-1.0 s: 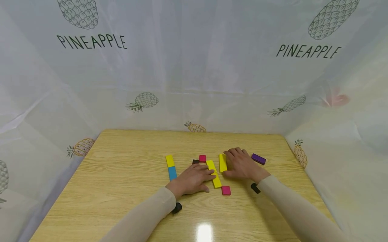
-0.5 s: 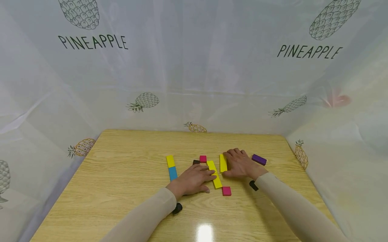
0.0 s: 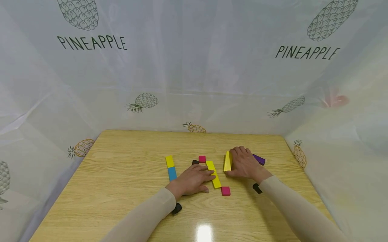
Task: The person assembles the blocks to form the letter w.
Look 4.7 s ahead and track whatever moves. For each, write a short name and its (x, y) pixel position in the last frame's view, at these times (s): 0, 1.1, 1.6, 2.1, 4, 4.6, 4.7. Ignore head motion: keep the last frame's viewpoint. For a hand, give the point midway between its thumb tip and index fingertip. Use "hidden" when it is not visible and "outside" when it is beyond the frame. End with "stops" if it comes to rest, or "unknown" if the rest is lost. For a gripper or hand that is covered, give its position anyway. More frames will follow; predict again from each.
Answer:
yellow rectangular block: (227, 161) (235, 175) stops
purple rectangular block: (259, 159) (259, 159) (259, 159) (259, 159) (257, 159) (254, 161) (251, 162)
right hand: (230, 164) (238, 179) (236, 180) (236, 181) (264, 164) (263, 170) (260, 171)

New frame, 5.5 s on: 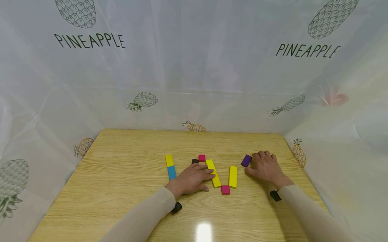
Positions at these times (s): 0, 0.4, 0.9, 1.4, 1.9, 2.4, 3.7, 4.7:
purple rectangular block: (246, 161) (246, 161) (246, 160) (239, 157) (235, 157) (234, 157) (233, 160) hidden
right hand: (253, 165) (253, 165) (252, 163) (245, 160) (240, 160) (240, 158) (239, 162) unknown

